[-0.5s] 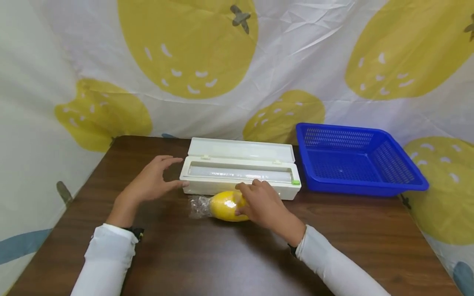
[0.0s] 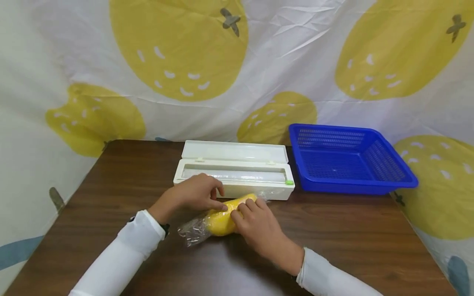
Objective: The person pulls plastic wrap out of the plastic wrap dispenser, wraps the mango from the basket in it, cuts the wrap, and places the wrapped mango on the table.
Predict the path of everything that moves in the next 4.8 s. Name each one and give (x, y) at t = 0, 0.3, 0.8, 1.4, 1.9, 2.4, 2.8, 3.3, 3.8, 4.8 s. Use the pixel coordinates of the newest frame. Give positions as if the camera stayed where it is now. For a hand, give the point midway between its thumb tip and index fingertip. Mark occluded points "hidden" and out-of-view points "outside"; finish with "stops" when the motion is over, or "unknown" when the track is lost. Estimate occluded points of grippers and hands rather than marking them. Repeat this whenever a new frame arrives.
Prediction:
yellow mango in plastic wrap: (230, 215) (233, 218) (236, 206) (240, 195) (243, 193) (243, 199) (249, 190) (251, 190) (256, 187) (264, 180)
left hand: (222, 198) (229, 213) (230, 204) (236, 194) (239, 193) (242, 200) (240, 189) (240, 187) (244, 185) (250, 177)
right hand: (233, 216) (235, 221) (239, 219) (240, 193) (231, 191) (234, 179) (251, 170) (257, 166) (264, 161) (278, 156)

